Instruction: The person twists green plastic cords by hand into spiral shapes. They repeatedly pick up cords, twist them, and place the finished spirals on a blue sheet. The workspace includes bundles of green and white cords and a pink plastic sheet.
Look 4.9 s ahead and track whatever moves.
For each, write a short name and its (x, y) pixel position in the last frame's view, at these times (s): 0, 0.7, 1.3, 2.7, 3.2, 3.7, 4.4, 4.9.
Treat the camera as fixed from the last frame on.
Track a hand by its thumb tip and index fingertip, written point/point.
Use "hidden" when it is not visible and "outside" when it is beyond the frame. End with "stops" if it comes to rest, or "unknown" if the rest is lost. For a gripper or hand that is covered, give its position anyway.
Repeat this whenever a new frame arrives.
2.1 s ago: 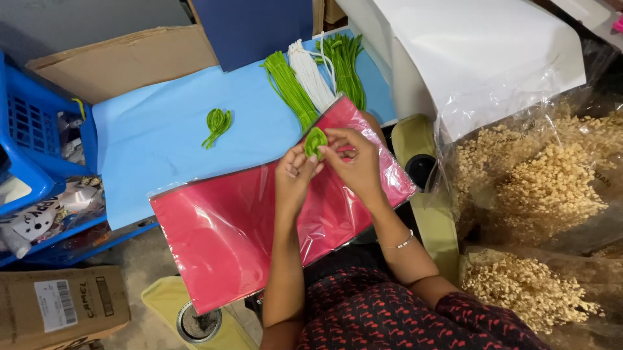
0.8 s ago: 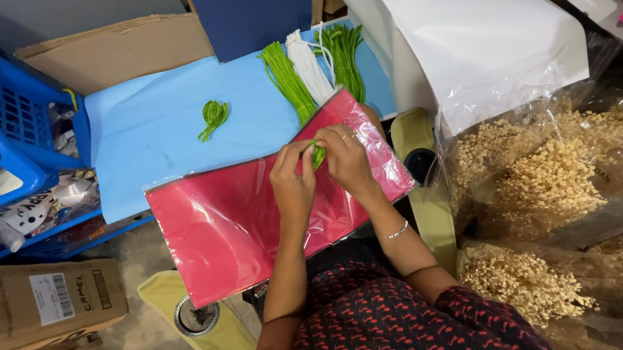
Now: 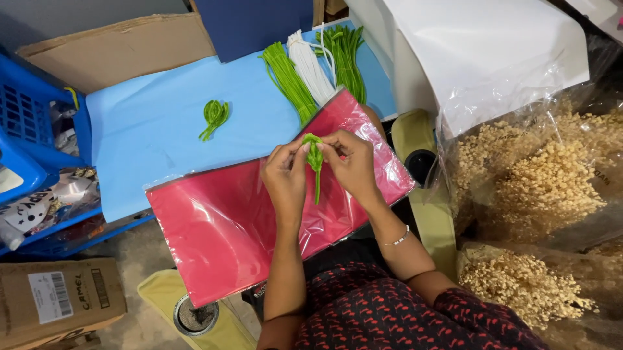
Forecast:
green leaf-shaped cord spiral: (314, 155) (318, 151) (323, 173) (314, 151) (314, 158) (309, 147) (311, 148) (310, 152)
left hand: (305, 147)/(305, 139) (304, 148)/(306, 137) (310, 170)/(315, 165) (302, 150)/(302, 145) (306, 158)/(308, 151) (299, 146)/(298, 134) (306, 148)/(302, 135) (302, 151)/(302, 140)
right hand: (319, 144)/(318, 140) (316, 149)/(312, 141) (317, 170)/(317, 170) (316, 140)/(315, 127) (316, 144)/(313, 141) (314, 143)/(312, 138) (319, 142)/(315, 142) (313, 144)/(312, 145)

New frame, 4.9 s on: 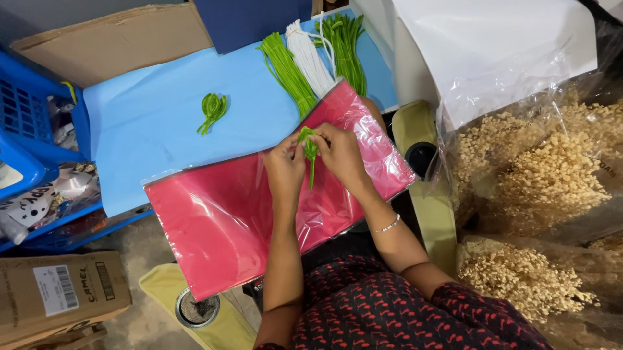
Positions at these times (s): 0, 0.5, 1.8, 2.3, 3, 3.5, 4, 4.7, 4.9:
green leaf-shaped cord spiral: (309, 145) (283, 137) (224, 116) (225, 110) stops
left hand: (300, 144)/(301, 132) (276, 140)/(270, 129) (224, 129)/(223, 128) (255, 116)/(258, 112) (276, 121)/(280, 118) (299, 120)/(300, 110) (350, 106)/(356, 86) (334, 84)/(346, 75) (346, 93)/(349, 83)
right hand: (312, 137)/(310, 137) (295, 175)/(297, 159) (290, 159)/(288, 160) (220, 282)/(223, 267) (243, 237)/(254, 233) (359, 59)/(353, 60) (348, 83)/(358, 82) (353, 73)/(352, 69) (354, 75)/(354, 74)

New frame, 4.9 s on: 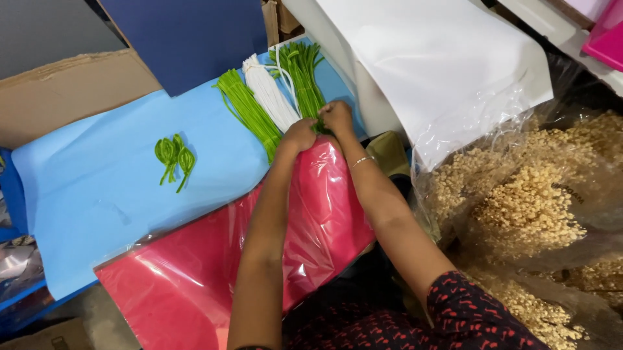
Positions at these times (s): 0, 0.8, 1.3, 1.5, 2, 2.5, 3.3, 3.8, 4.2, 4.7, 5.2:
small bunch of green cords: hidden hidden hidden hidden hidden (327, 149) (252, 232) (249, 216) (255, 234) (239, 231) (233, 234)
single green cord: hidden hidden hidden hidden hidden hidden hidden (279, 245) (285, 232) (328, 98) (331, 98)
left hand: (315, 132)/(317, 121) (319, 127)/(319, 116) (315, 130)/(321, 123) (318, 133)/(324, 128) (318, 131)/(319, 129) (315, 126)/(312, 113) (265, 233)/(259, 212) (277, 223)/(284, 213) (270, 239)/(277, 232) (236, 245)/(255, 240) (233, 246)/(252, 236)
right hand: (322, 111)/(321, 111) (328, 109)/(326, 99) (321, 117)/(325, 111) (327, 104)/(332, 97) (327, 117)/(325, 118) (382, 169)/(376, 157) (283, 260)/(272, 253) (309, 249)/(310, 245) (315, 231)/(312, 230) (336, 109)/(340, 109) (344, 109)/(343, 112)

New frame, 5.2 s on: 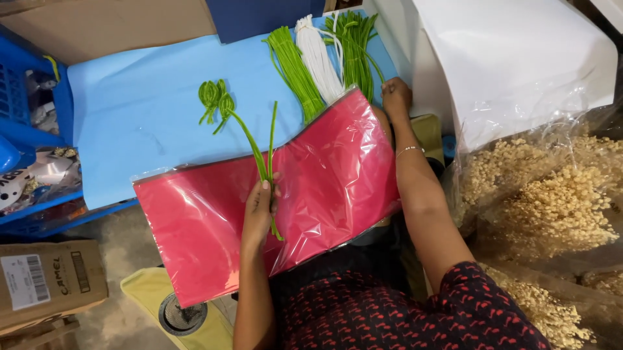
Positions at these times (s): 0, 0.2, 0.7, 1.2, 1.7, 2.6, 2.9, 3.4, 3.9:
small bunch of green cords: (266, 171) (267, 171) (266, 170) (282, 168) (302, 185) (326, 162) (343, 159) (350, 157) (352, 156)
single green cord: (378, 68) (387, 55) (374, 68) stops
left hand: (264, 182)/(281, 178) (263, 184)/(279, 175) (271, 187)/(277, 174) (292, 188)/(296, 174) (308, 195)/(305, 183) (310, 207)/(318, 200) (318, 238)/(322, 225) (324, 248)/(325, 237) (326, 242)/(322, 239)
right hand: (385, 85)/(384, 88) (398, 74)/(393, 76) (374, 95)/(378, 96) (329, 138)/(323, 136) (300, 176)/(301, 152) (324, 159)/(319, 155) (343, 146)/(337, 148) (353, 142)/(347, 144) (356, 144)/(349, 145)

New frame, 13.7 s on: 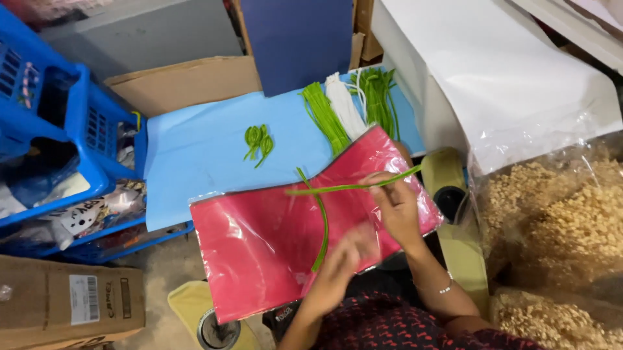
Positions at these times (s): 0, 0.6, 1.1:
small bunch of green cords: (355, 186) (306, 216) (297, 227)
left hand: (348, 258)/(361, 259) (289, 197)/(287, 181) (261, 194)/(270, 183)
right hand: (370, 190)/(364, 186) (343, 265)/(337, 269) (349, 293)/(344, 298)

